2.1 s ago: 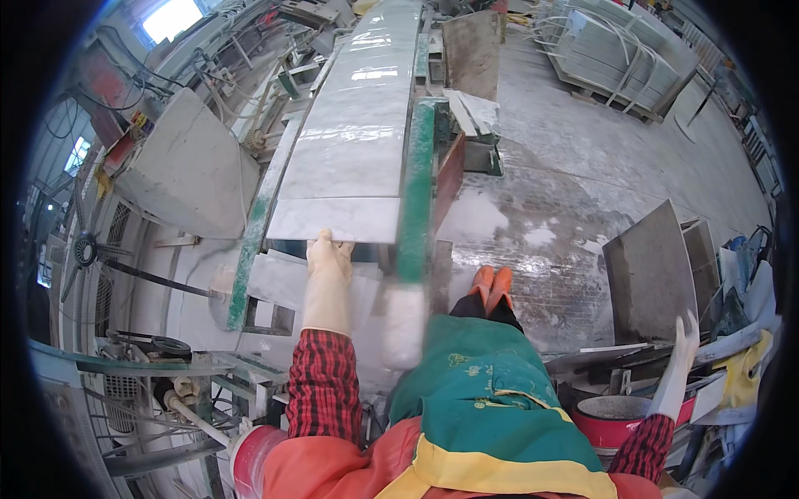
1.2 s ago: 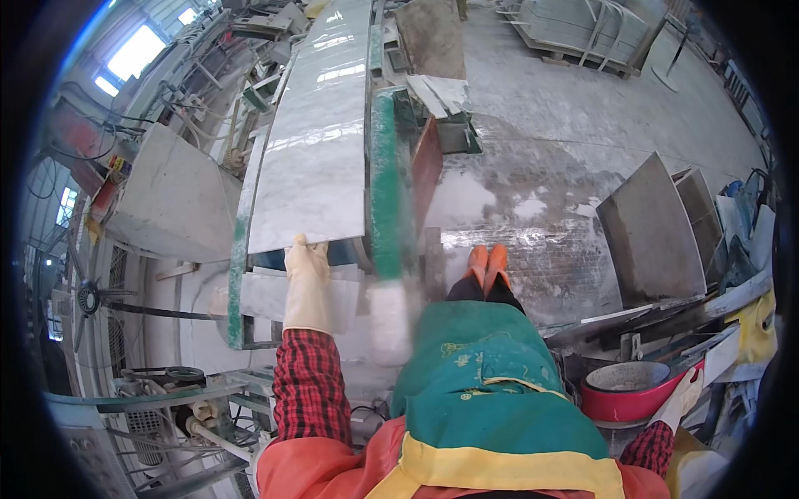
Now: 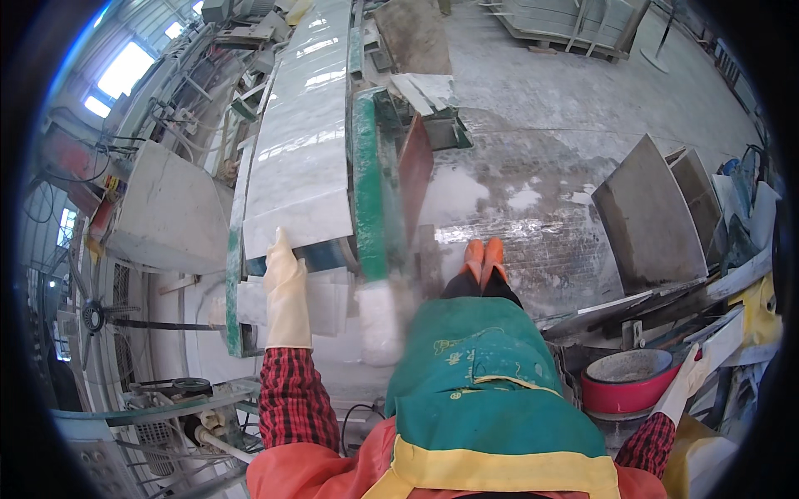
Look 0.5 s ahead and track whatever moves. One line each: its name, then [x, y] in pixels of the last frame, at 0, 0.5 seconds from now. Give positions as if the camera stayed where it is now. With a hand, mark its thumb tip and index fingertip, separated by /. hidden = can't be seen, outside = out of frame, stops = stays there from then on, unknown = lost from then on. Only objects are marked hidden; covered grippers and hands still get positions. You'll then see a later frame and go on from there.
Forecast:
left hand: [295, 265]/[279, 231] [288, 234]/[293, 202]

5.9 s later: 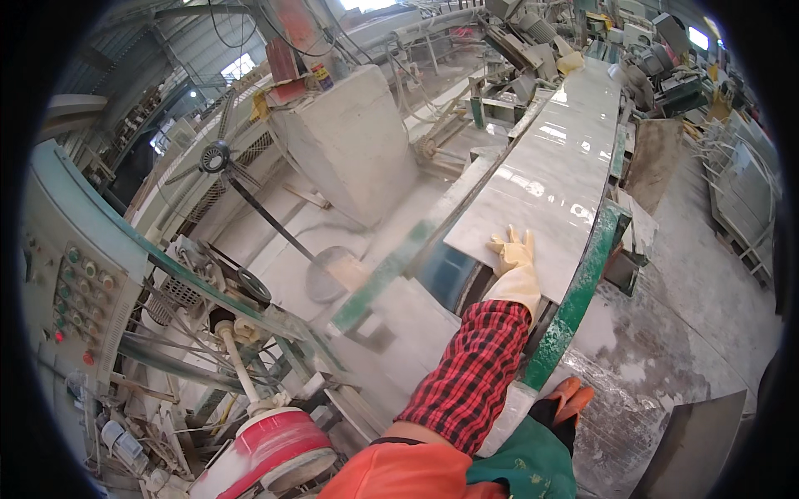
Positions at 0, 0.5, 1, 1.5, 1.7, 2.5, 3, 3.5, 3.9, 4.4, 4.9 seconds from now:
white marble tile: hidden hidden hidden [522, 272] [499, 283] [482, 271] [486, 269] [491, 270] [485, 265] stops
left hand: [509, 267]/[525, 232] [518, 263]/[529, 227] [542, 282]/[531, 243] [535, 295]/[532, 283] [496, 292]/[493, 275] [482, 287]/[474, 270] [487, 279]/[491, 276] [467, 294]/[478, 261] [480, 282]/[507, 249] [483, 275]/[506, 244] [481, 277]/[511, 243]

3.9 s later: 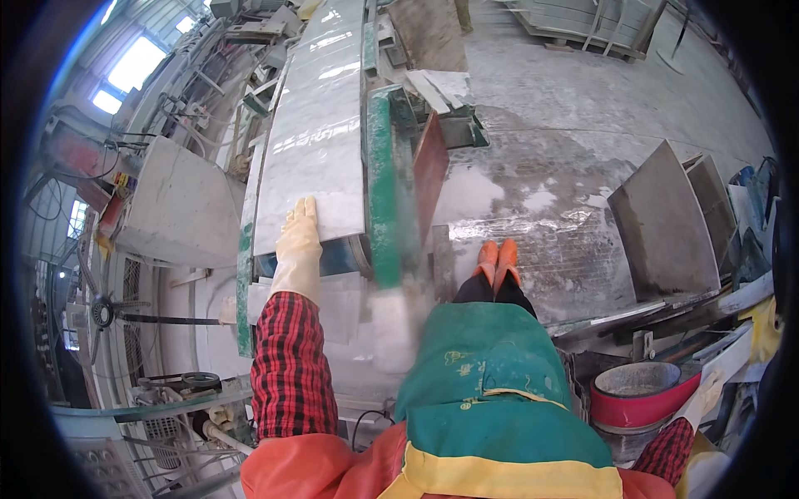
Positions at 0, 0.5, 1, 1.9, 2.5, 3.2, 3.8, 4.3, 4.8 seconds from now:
white marble tile: [310, 222] [310, 223] [312, 221] [316, 217] [312, 214] [313, 209] [311, 198] stops
white marble tile: [727, 362] [727, 362] [727, 362] [727, 362] [719, 356] [703, 229] [314, 240] stops
left hand: [306, 239]/[307, 199] [306, 232]/[306, 195] [305, 234]/[309, 191] [314, 217]/[313, 186] [320, 230]/[314, 186] [325, 222]/[321, 197] [312, 248]/[303, 235] [311, 256]/[292, 250] [308, 250]/[305, 247]
right hand: [718, 370]/[722, 370] [715, 369]/[721, 369] [713, 372]/[719, 374] [708, 372]/[712, 375] [693, 375]/[696, 371] [718, 222]/[710, 225] [374, 262]/[346, 232] [610, 201]/[612, 182] [655, 265]/[660, 252]

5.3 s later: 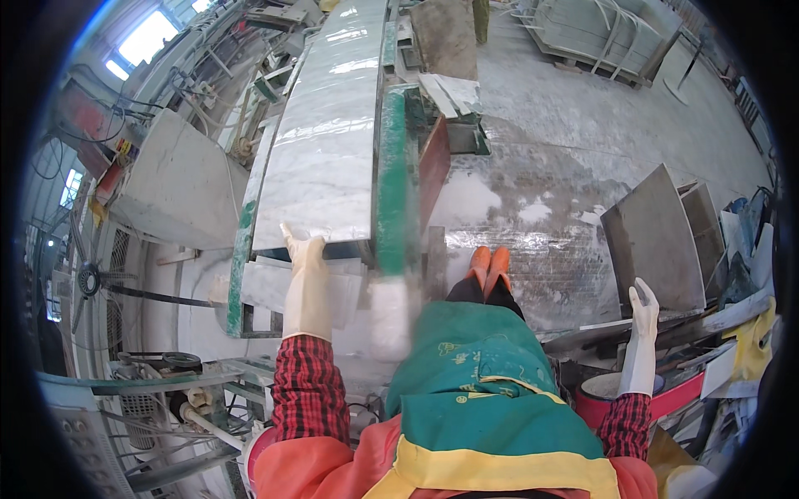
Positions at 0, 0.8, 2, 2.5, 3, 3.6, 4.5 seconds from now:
white marble tile: [312, 223] [316, 217] [310, 216] [311, 210] [312, 210] [314, 206] [315, 202]
left hand: [320, 241]/[291, 228] [313, 228]/[322, 189] [309, 236]/[318, 190] [312, 231]/[320, 187] [313, 225]/[322, 188] [314, 228]/[323, 183] [320, 227]/[322, 178]
right hand: [631, 289]/[637, 279] [687, 325]/[694, 316] [700, 375]/[703, 378] unknown

